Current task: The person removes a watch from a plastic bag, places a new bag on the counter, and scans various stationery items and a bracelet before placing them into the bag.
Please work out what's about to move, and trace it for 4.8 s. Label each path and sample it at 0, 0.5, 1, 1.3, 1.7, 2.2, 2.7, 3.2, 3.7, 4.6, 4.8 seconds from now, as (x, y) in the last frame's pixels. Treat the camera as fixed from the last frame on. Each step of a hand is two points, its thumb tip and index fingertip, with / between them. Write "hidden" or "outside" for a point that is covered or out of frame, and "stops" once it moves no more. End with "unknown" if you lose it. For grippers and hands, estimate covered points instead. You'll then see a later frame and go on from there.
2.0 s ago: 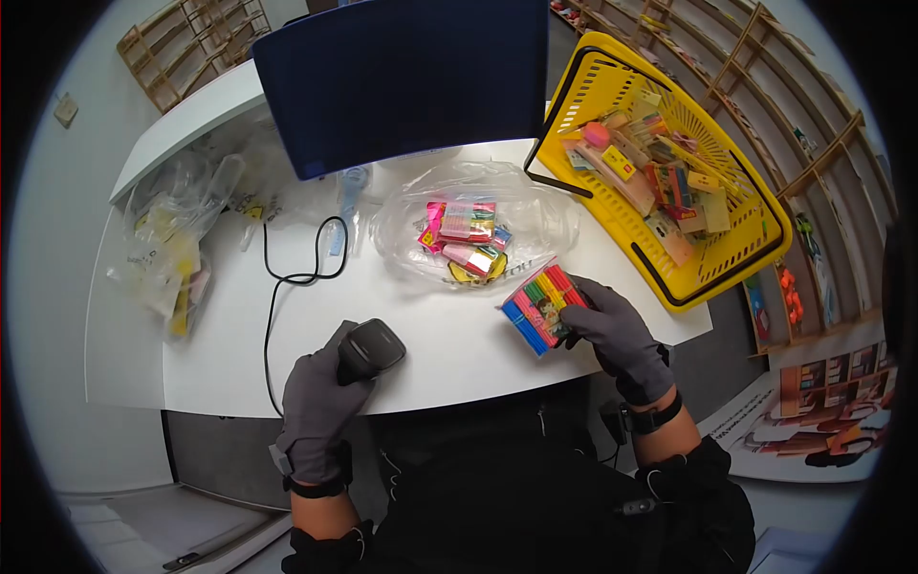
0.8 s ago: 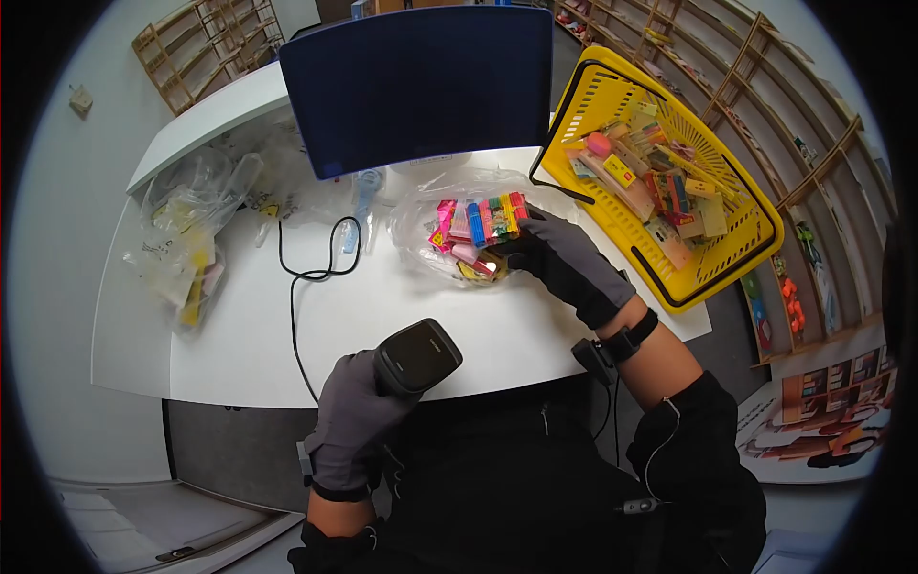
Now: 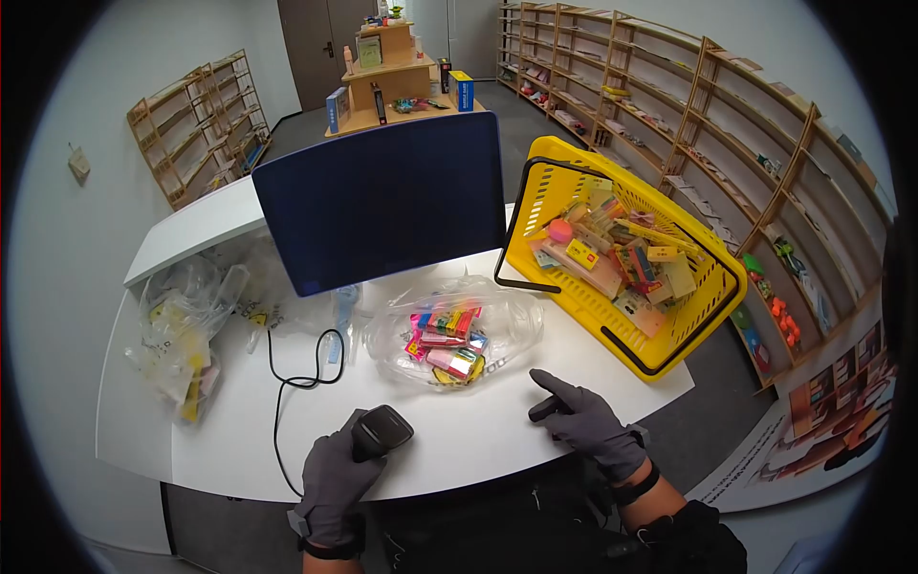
yellow sticky note pad: (582, 254) (582, 254) (582, 254) (582, 254) (582, 254) (582, 254) (582, 254) (577, 256) (577, 249) (591, 256) (586, 284)
right hand: (548, 425)/(534, 376) (548, 422)/(528, 376) (549, 420)/(525, 385) (560, 425)/(535, 388) (570, 492)/(573, 465) (572, 315)/(566, 284) (580, 273)/(595, 248) (581, 268)/(589, 250) (584, 268)/(589, 260) (605, 253)/(597, 260) (611, 287)/(599, 285)

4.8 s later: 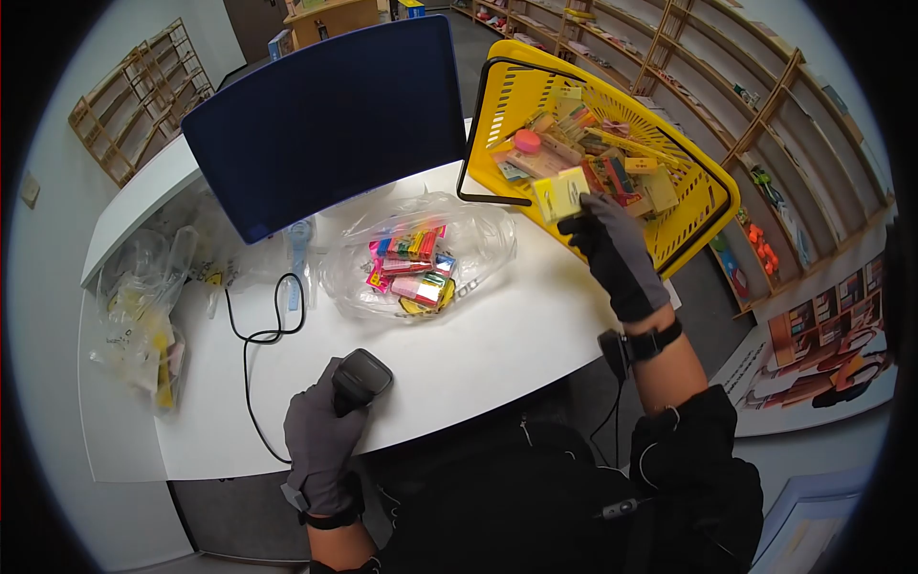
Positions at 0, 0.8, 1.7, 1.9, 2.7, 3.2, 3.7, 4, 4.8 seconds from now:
black handheld barcode scanner: (359, 380) (417, 416) (355, 390) stops
yellow sticky note pad: (561, 194) (466, 352) (467, 309) (433, 269) (412, 242) stops
left hand: (364, 404)/(347, 361) (417, 446)/(401, 395) (356, 419)/(346, 394) stops
right hand: (589, 197)/(574, 195) (490, 349)/(480, 331) (497, 309)/(477, 301) (461, 280)/(444, 270) (536, 190)/(533, 172) (526, 174)/(537, 138) (507, 149)/(526, 122) stops

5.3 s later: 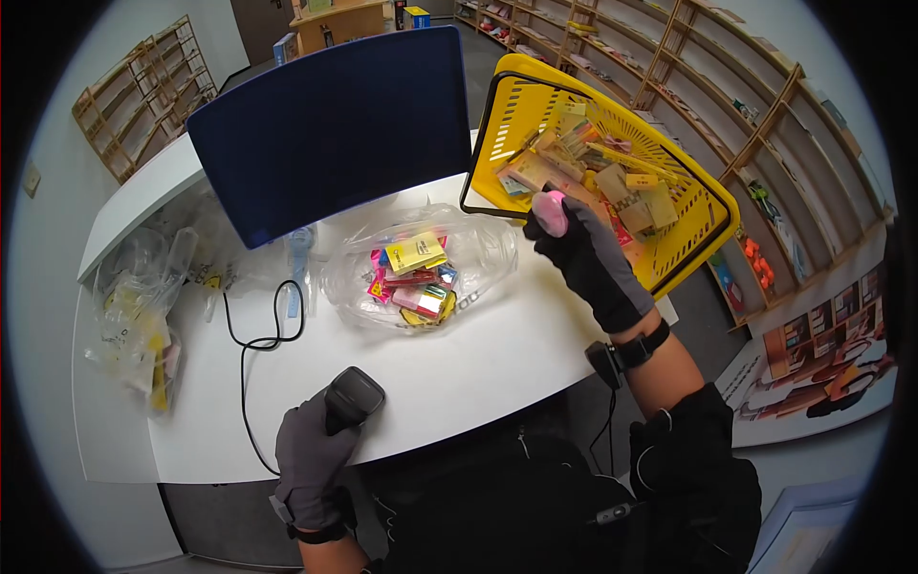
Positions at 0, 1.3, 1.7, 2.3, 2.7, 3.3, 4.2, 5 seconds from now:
black handheld barcode scanner: (351, 399) (422, 419) (428, 418) (387, 396) (348, 383) stops
round pink container: (549, 214) (495, 357) (494, 356) (494, 356) (483, 333) (368, 276) (360, 290) (360, 290)
pack of rainbow clay sticks: (617, 225) (617, 225) (617, 225) (617, 225) (617, 225) (617, 225) hidden (603, 204)
left hand: (358, 426)/(345, 401) (417, 450)/(402, 391) (423, 449)/(409, 388) (381, 429)/(367, 377) (353, 409)/(338, 382) (352, 414)/(338, 391) (352, 411)/(342, 386) (355, 411)/(343, 385)
right hand: (563, 203)/(540, 197) (508, 369)/(480, 320) (507, 365)/(479, 320) (509, 362)/(479, 322) (480, 341)/(463, 306) (362, 292)/(345, 245) (573, 234)/(600, 197) (603, 230)/(606, 202)

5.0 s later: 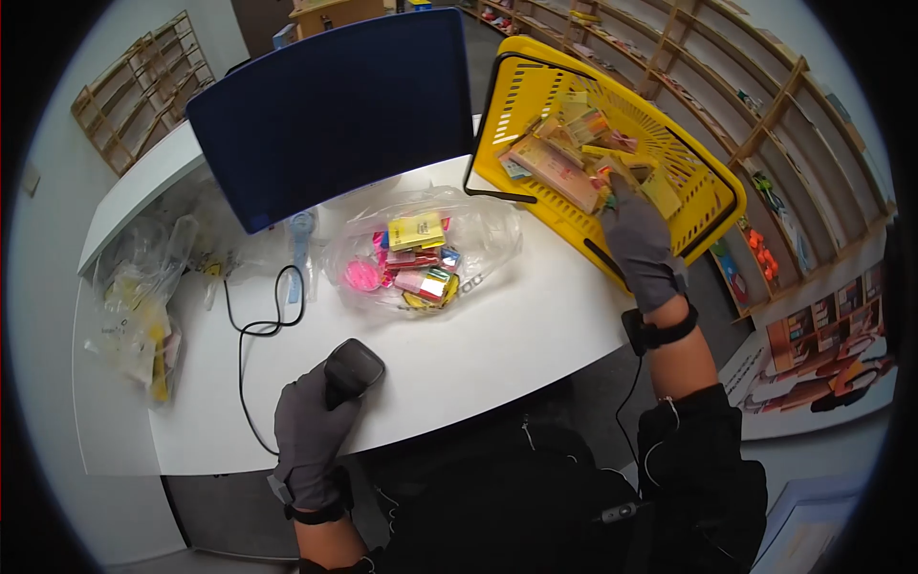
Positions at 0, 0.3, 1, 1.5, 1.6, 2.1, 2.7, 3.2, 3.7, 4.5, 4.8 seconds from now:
black handheld barcode scanner: (351, 372) (352, 371) (403, 399) (436, 404) (438, 404) (375, 385) (333, 367) stops
pack of rainbow clay sticks: (608, 187) (524, 298) (482, 339) (481, 339) (482, 339) (482, 338) (477, 343) (383, 276) (366, 245) (377, 249) (377, 249)
left hand: (356, 397)/(343, 370) (355, 397)/(340, 368) (396, 427)/(384, 382) (426, 439)/(416, 378) (428, 440)/(418, 378) (379, 421)/(366, 377) (337, 392)/(323, 377) (335, 396)/(323, 379) (334, 397)/(324, 379) stops
right hand: (608, 213)/(611, 185) (539, 327)/(529, 300) (496, 375)/(485, 344) (494, 371)/(483, 342) (495, 371)/(484, 343) (494, 371)/(483, 341) (495, 354)/(478, 332) (415, 290)/(369, 268) (390, 278)/(354, 256) (562, 210)/(565, 176) (600, 203)/(609, 179)

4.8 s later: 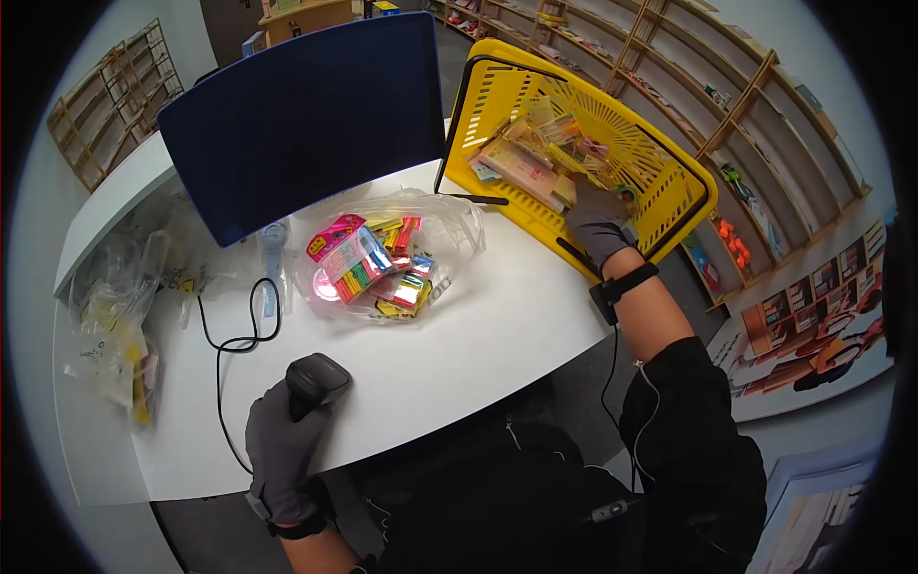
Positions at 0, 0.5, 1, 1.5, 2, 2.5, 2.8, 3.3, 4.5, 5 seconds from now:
black handheld barcode scanner: (316, 385) (316, 385) (315, 383) (318, 384) (410, 420) (408, 415) (345, 389) (333, 374) stops
beige sticky note pad: (565, 191) (568, 190) (517, 265) (460, 337) (452, 345) (450, 347) (449, 348) (445, 254) (429, 262) (429, 262)
left hand: (324, 408)/(312, 390) (322, 410)/(310, 390) (322, 408)/(308, 390) (326, 414)/(309, 389) (395, 447)/(382, 385) (391, 441)/(378, 372) (344, 421)/(326, 361) (338, 405)/(321, 355) (338, 403)/(325, 360) (338, 403)/(324, 361)
right hand: (571, 202)/(579, 178) (583, 195)/(582, 176) (536, 263)/(523, 235) (478, 329)/(456, 309) (470, 340)/(450, 313) unknown

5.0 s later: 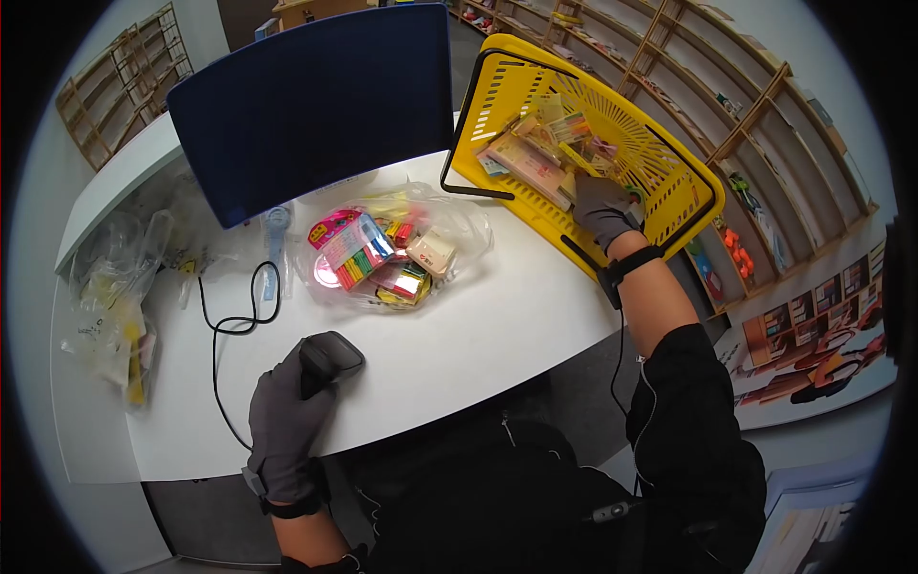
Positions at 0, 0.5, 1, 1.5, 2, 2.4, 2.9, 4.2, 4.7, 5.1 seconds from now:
black handheld barcode scanner: (328, 362) (327, 361) (326, 360) (325, 358) (335, 361) (402, 385) (404, 389) (306, 365) stops
flat gray box of green pens: hidden hidden (587, 171) (493, 302) (462, 330) (463, 329) (465, 329) (365, 231) (386, 237) (397, 247)
left hand: (332, 389)/(321, 347) (330, 389)/(318, 345) (330, 387)/(314, 343) (331, 385)/(314, 343) (340, 394)/(330, 369) (408, 408)/(390, 405) (407, 412)/(386, 405) (310, 388)/(293, 385) stops
right hand: (580, 197)/(585, 179) (573, 199)/(577, 172) (576, 185)/(580, 169) (520, 293)/(503, 274) (483, 326)/(462, 308) unknown

